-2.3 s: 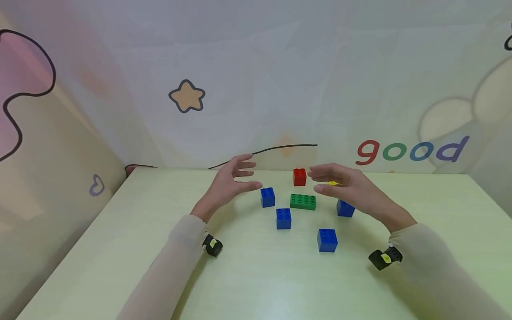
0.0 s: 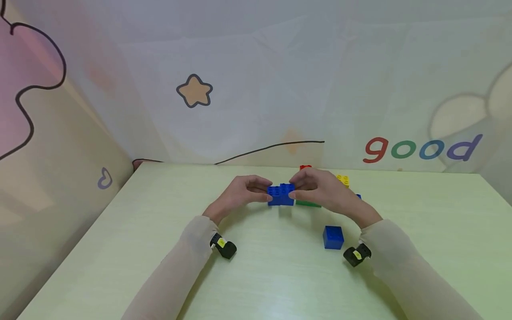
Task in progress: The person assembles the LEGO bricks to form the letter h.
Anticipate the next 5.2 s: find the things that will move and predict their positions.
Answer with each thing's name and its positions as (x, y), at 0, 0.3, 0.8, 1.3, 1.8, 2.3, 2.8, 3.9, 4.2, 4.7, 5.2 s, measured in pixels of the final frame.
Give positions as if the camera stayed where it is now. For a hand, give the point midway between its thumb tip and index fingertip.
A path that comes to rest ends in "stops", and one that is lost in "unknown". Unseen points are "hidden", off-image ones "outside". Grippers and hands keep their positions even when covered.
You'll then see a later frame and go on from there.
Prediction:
blue square brick: (287, 195) (283, 181) (277, 182) (276, 185) stops
right hand: (291, 187) (288, 176) (282, 176) stops

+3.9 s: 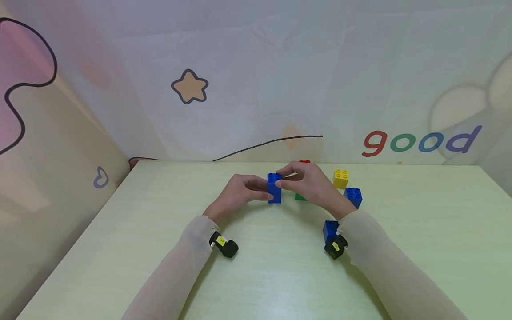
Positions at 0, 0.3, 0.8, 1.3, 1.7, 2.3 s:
right hand: (279, 179) (279, 179) (279, 178) (281, 176) (286, 177) (309, 175)

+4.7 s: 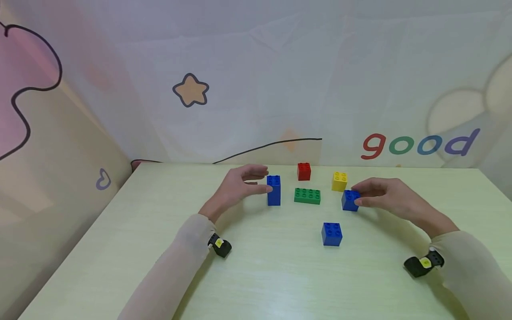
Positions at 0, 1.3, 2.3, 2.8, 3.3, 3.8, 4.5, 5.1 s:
blue square brick: (350, 200) (350, 200) (350, 200) (350, 199) (350, 194) (342, 199) (335, 208) (333, 211)
left hand: (271, 177) (310, 188) (329, 220) (327, 223) (325, 218) stops
right hand: (349, 192) (349, 192) (349, 192) (350, 192) (350, 186) (346, 190) (340, 201) (337, 205)

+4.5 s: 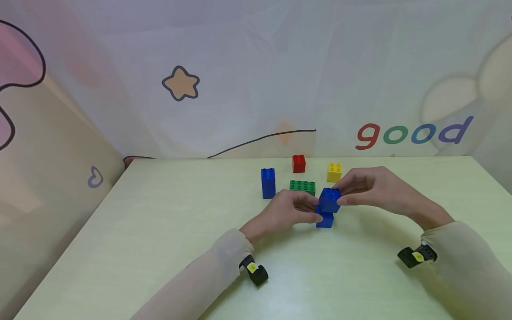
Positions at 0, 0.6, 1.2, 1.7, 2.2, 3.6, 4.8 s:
right hand: (335, 193) (332, 197) (331, 197) (331, 198) (329, 200) (327, 201) (328, 206)

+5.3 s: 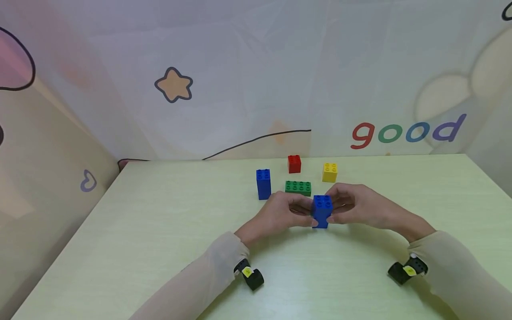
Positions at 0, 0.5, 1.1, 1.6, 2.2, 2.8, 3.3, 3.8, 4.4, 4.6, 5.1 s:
blue square brick: (264, 192) (264, 192) (264, 192) (264, 192) (264, 192) (268, 194) (275, 198) (288, 203) (301, 205) (305, 204) (311, 202)
blue square brick: (263, 179) (263, 179) (263, 179) (263, 179) (264, 178) (267, 180) (275, 185) (287, 189) (301, 190) (305, 189) (312, 187)
blue square brick: (322, 206) (323, 206) (324, 203) (327, 200) (330, 194) (335, 190) stops
blue square brick: (321, 221) (320, 221) (322, 218) (324, 215) (328, 209) (331, 205) (334, 202) stops
left hand: (315, 211) (308, 195) (288, 166) (268, 166) (262, 179) (265, 181) (272, 185) (284, 189) (297, 190) (300, 190) (306, 188)
right hand: (324, 208) (324, 207) (325, 205) (327, 202) (331, 197) (334, 192) stops

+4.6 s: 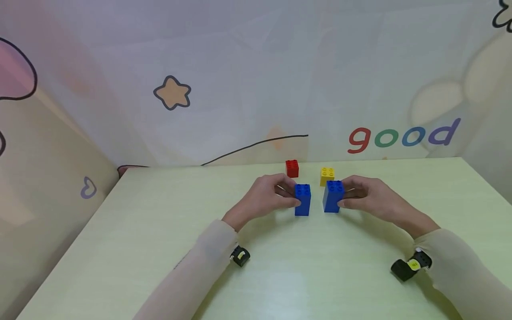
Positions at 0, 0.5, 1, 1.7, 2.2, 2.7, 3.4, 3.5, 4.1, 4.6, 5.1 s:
blue square brick: (302, 194) (309, 192) stops
green flat rectangular brick: (295, 194) (295, 194) (295, 194) (295, 194) (295, 194) (293, 195) (292, 169) (295, 165) (316, 178) stops
left hand: (297, 194) (304, 192) (306, 191) (291, 179) (290, 186) (290, 188) (288, 168) (290, 165) (309, 174) (311, 178) (311, 178)

